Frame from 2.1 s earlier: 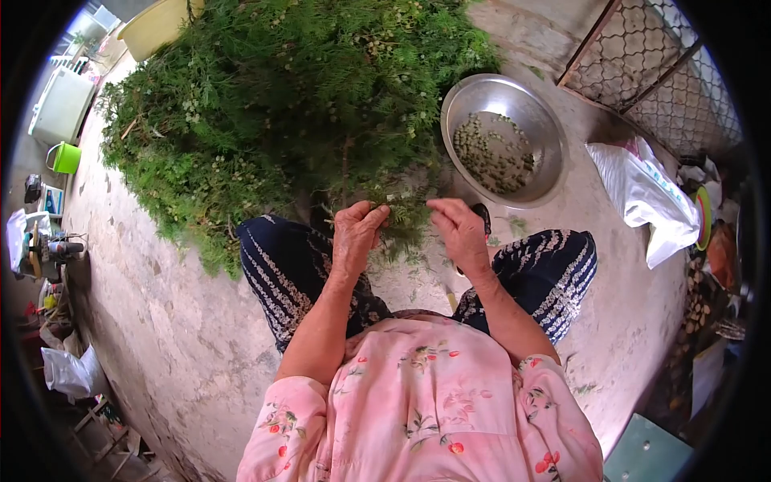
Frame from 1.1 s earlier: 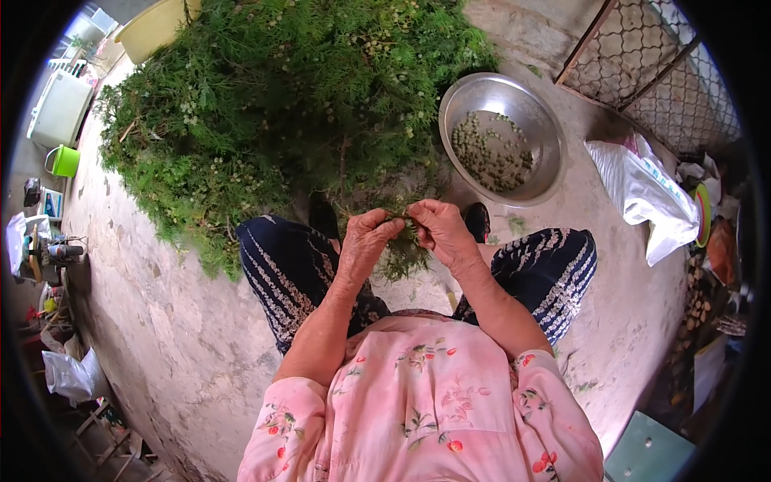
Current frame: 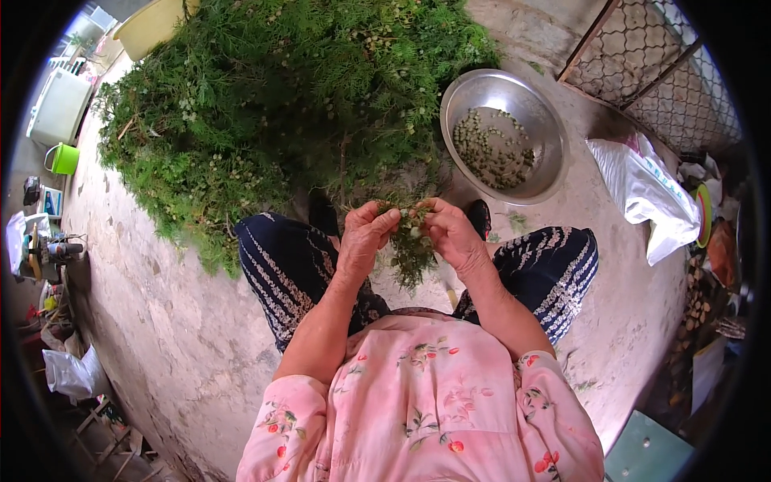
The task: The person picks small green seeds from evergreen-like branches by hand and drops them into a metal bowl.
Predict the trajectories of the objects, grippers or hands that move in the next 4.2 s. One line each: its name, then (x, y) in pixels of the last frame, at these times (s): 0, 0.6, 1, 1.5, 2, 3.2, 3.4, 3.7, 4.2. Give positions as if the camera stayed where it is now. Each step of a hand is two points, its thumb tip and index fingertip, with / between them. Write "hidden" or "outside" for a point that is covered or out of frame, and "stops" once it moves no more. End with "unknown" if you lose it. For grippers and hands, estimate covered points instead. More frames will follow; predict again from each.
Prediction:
left hand: (396, 210)/(396, 216) (401, 211)/(397, 221) (380, 203)/(378, 215) (383, 201)/(382, 206) (407, 217)/(406, 215) (387, 203)/(385, 205) (392, 205)/(391, 208) (394, 204)/(393, 205) (404, 211)/(396, 211)
right hand: (430, 204)/(425, 202) (416, 207)/(412, 208) (457, 192)/(448, 198) (410, 217)/(411, 204) (412, 210)/(410, 205) (399, 213)/(402, 211) (429, 204)/(424, 197) (417, 209)/(410, 200) (421, 201)/(412, 206)

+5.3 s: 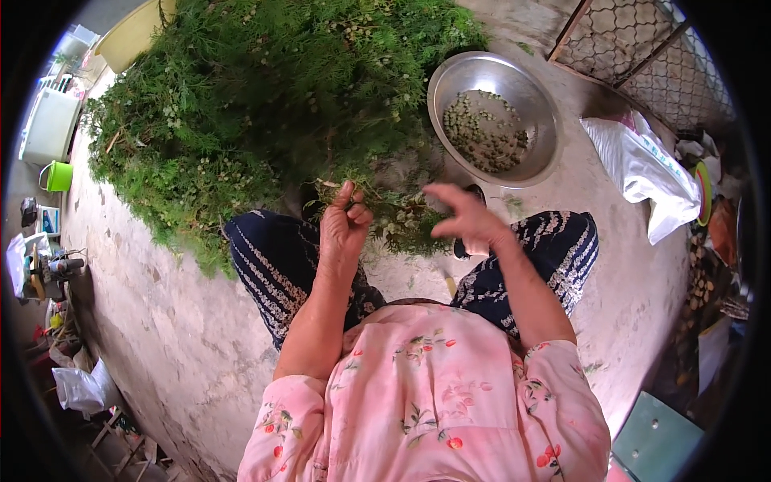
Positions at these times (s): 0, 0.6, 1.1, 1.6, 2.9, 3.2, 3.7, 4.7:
green evergreen branch with seeds: (398, 217) (407, 235) (434, 249) (435, 246) (390, 193) (390, 195) (395, 199) (396, 197)
left hand: (345, 184)/(345, 189) (360, 197)/(341, 173) (391, 231)/(389, 210) (406, 253)/(414, 237) (393, 224)/(386, 226) (397, 230)/(391, 228) (397, 227)/(390, 222) (395, 230)/(388, 229)
right hand: (436, 225)/(429, 186) (418, 233)/(411, 225) (434, 240)/(434, 230) (439, 227)/(428, 220) (388, 202)/(404, 165) (389, 197)/(405, 171) (411, 197)/(412, 179) (418, 190)/(417, 181)

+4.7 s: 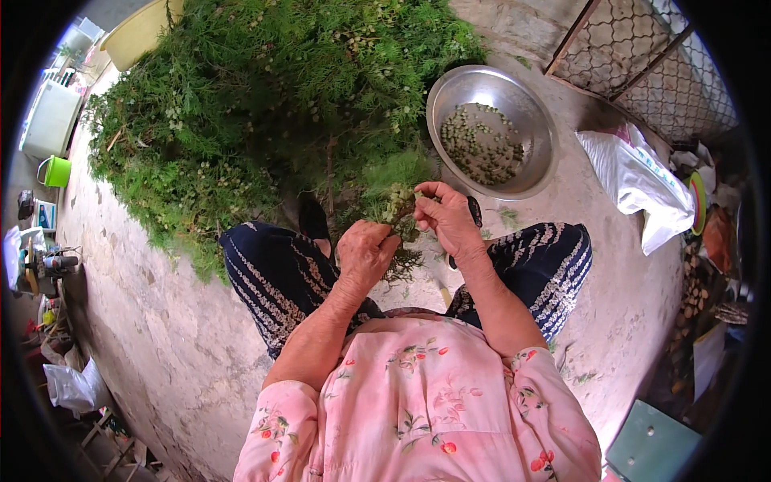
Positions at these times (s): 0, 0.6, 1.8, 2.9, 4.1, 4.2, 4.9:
right hand: (417, 201)/(416, 192) (418, 198)/(417, 198) (509, 160)/(502, 156) (419, 211)/(422, 205) (453, 192)/(447, 193) (483, 172)/(476, 172) (426, 220)/(417, 203)

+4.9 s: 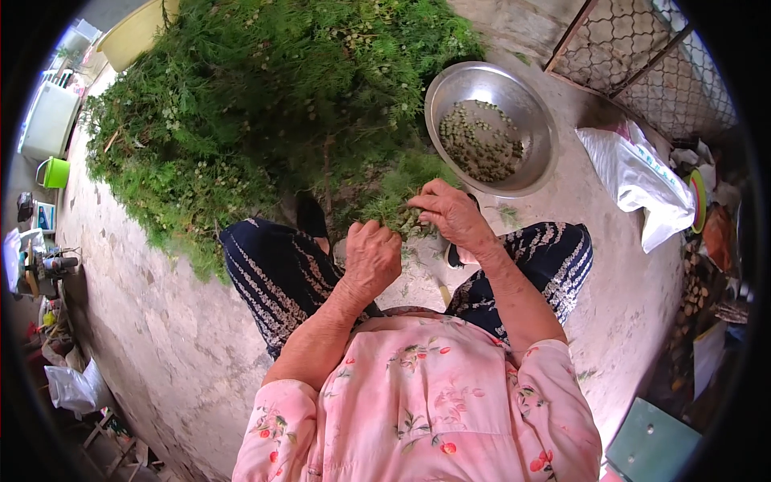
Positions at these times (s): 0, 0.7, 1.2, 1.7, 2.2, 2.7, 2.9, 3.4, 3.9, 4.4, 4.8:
green evergreen branch with seeds: (404, 205) (407, 208) (406, 206) (405, 206) (402, 209) (414, 201) (408, 205) (417, 220) (416, 228) (417, 240) (420, 240)
left hand: (395, 244)/(392, 247) (398, 248)/(394, 252) (395, 245)/(390, 251) (395, 245)/(389, 251) (393, 249)/(388, 255) (387, 240)/(392, 231) (383, 239)/(394, 224) (389, 250)/(397, 241) (383, 258)/(388, 251) stops
right hand: (425, 219)/(415, 201) (438, 192)/(436, 193) (434, 198)/(430, 191) (431, 198)/(427, 193) (414, 211)/(422, 207) (500, 161)/(495, 159) (533, 158)/(529, 155) (448, 184)/(446, 168) (448, 179)/(445, 171) (399, 222)/(396, 210) (436, 193)/(432, 192)

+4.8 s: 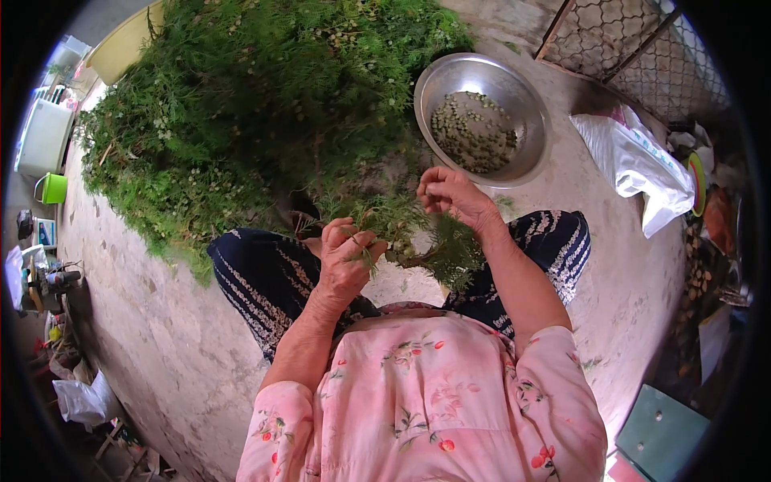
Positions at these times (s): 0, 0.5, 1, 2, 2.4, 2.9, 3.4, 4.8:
green evergreen branch with seeds: (412, 235) (420, 243) (418, 243) (393, 201) (382, 152) (355, 136) (355, 145) (497, 106)
left hand: (374, 253)/(381, 246) (373, 258)/(388, 246) (373, 254)/(388, 245) (376, 226)/(371, 220) (375, 182)/(373, 175) (352, 164)/(350, 154) (349, 166)/(344, 155) (476, 96)/(482, 97)
right hand: (427, 187)/(423, 187) (409, 240)/(392, 219) (405, 226)/(397, 221) (537, 136)/(537, 134) (419, 159)/(406, 138) (375, 158)/(374, 139) (372, 163)/(362, 141) (524, 96)/(518, 94)

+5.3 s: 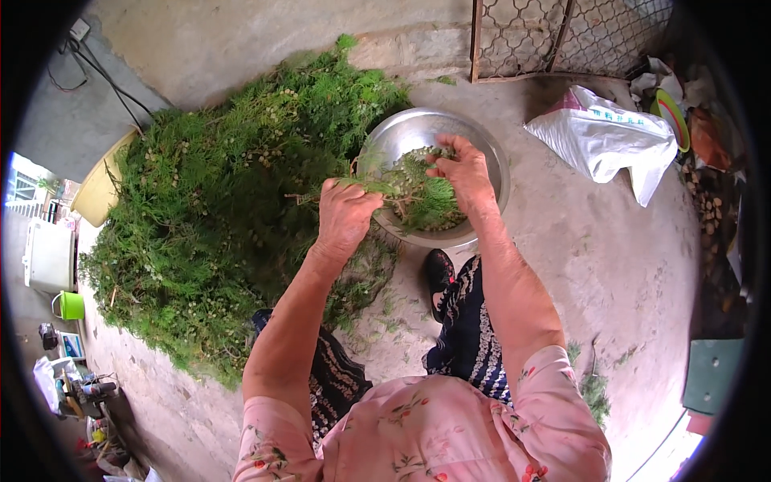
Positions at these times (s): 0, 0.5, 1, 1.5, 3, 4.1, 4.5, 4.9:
green evergreen branch with seeds: (407, 193) (373, 212) (360, 208) (350, 188) (338, 191) (342, 194) (344, 195) (351, 196)
left hand: (373, 203)/(376, 203) (361, 221)/(366, 219) (352, 221)/(356, 216) (326, 211)/(325, 207) (335, 221)/(334, 220) (336, 213)/(336, 212) (339, 214)/(338, 215) (342, 212)/(340, 217)
right hand: (437, 159)/(433, 143) (389, 211)/(376, 194) (394, 185)/(386, 177) (478, 151)/(486, 138) (377, 184)/(375, 180) (362, 201)/(359, 188) (361, 207)/(357, 200) (367, 206)/(370, 200)

